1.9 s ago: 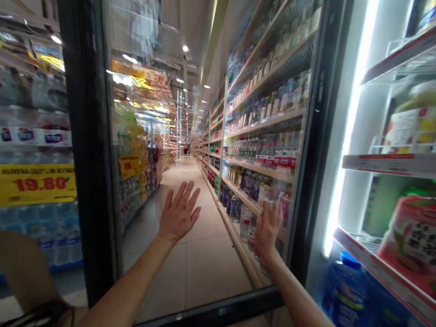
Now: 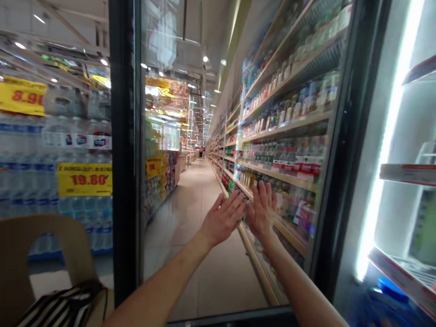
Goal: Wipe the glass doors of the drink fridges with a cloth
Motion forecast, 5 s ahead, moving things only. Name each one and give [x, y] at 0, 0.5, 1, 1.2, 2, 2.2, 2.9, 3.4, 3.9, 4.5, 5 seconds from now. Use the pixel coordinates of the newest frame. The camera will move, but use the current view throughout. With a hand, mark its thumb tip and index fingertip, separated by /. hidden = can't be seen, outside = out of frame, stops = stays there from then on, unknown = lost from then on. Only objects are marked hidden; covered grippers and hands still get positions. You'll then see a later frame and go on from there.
small white cloth: [235, 198] [230, 219] [213, 186] [214, 202] [201, 236] [199, 185] [216, 177] [219, 187] [226, 203] [220, 156] [227, 198]
left hand: [235, 217]/[242, 204] [230, 240]/[242, 230] [213, 204]/[223, 190] [210, 210]/[226, 201] [193, 239]/[210, 234] [198, 205]/[207, 192] [219, 197]/[225, 180] [228, 204]/[235, 190] [225, 213]/[241, 208] [223, 180]/[230, 162] [223, 207]/[237, 198]

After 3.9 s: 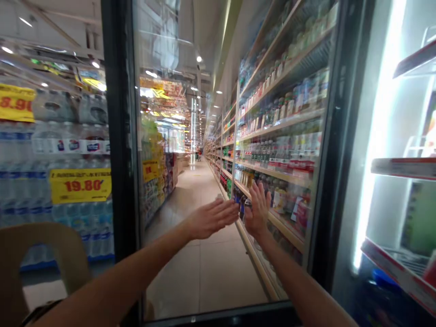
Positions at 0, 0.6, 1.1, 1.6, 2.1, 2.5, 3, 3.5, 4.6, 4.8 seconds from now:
small white cloth: [222, 202] [214, 155] [223, 196] [202, 186] [190, 188] [211, 189] [212, 187] [247, 206] [292, 173] [227, 196]
left hand: [222, 212]/[237, 205] [219, 179]/[225, 160] [220, 206]/[233, 196] [202, 201]/[216, 190] [192, 206]/[202, 193] [208, 194]/[214, 177] [203, 217]/[190, 185] [201, 213]/[194, 187] [202, 214]/[194, 186] unknown
right hand: [247, 205]/[250, 188] [248, 207]/[253, 188] [247, 207]/[250, 189] [248, 206]/[249, 188] [247, 205]/[247, 189] [241, 207]/[241, 190] [219, 195]/[215, 184] [245, 216]/[239, 203] [278, 181]/[288, 166] [238, 204]/[229, 192]

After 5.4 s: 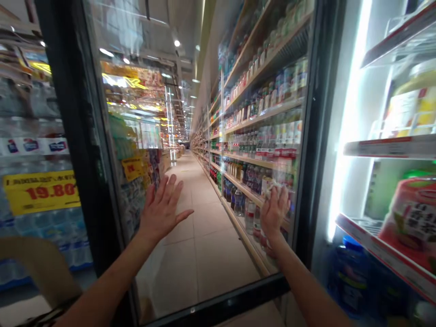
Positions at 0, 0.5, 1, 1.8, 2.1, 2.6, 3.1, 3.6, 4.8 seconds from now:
small white cloth: [275, 192] [249, 200] [258, 209] [275, 179] [285, 175] [279, 163] [249, 168] [223, 167] [261, 176]
right hand: [262, 201]/[270, 187] [249, 215]/[248, 202] [259, 222]/[258, 208] [269, 191]/[273, 176] [272, 185]/[277, 170] [268, 177]/[276, 162] [245, 183]/[246, 165] [229, 180]/[222, 165] [253, 189]/[256, 174]

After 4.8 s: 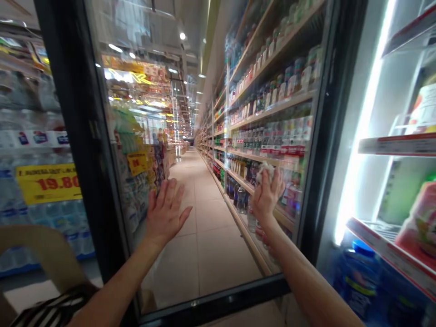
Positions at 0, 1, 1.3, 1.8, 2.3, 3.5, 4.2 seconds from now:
small white cloth: [266, 174] [229, 202] [269, 185] [195, 183] [166, 160] [194, 202] [188, 200]
left hand: [190, 205]/[184, 186] [189, 205]/[183, 186] [189, 205]/[183, 186] [206, 204]/[207, 189] [192, 175]/[187, 159] [195, 219]/[205, 212] [188, 220]/[202, 213]
right hand: [257, 187]/[261, 172] [239, 208]/[231, 197] [263, 198]/[268, 182] [206, 191]/[202, 173] [223, 199]/[220, 182] [226, 198]/[219, 186] [231, 200]/[222, 189]

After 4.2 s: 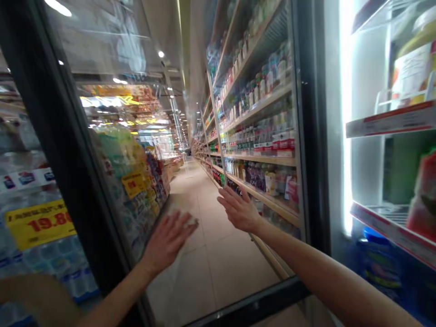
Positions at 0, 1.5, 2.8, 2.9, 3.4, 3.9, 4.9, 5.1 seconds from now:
small white cloth: [184, 221] [195, 164] [176, 249] [145, 199] [182, 233] [195, 211] [191, 185] [177, 184]
left hand: [187, 243]/[199, 233] [203, 192]/[212, 178] [171, 257]/[189, 249] [158, 229]/[170, 215] [172, 237]/[188, 228] [187, 226]/[203, 218] [185, 193]/[198, 175] [181, 211]/[168, 189]
right hand: [229, 212]/[217, 202] [242, 199]/[243, 180] [241, 197]/[237, 181] [242, 197]/[237, 181] [243, 198]/[237, 183] [244, 198]/[237, 184] [237, 201]/[234, 183] [175, 214]/[170, 191]

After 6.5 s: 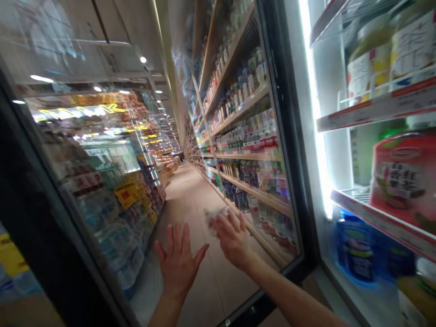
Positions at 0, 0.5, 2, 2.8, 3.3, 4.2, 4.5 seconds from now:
small white cloth: [217, 220] [230, 236] [232, 216] [228, 208] [254, 185] [256, 171] [261, 165]
right hand: [232, 227]/[222, 216] [242, 242]/[228, 237] [248, 221]/[235, 211] [242, 214]/[229, 205] [253, 198]/[244, 184] [247, 188]/[250, 170] [250, 183]/[251, 165]

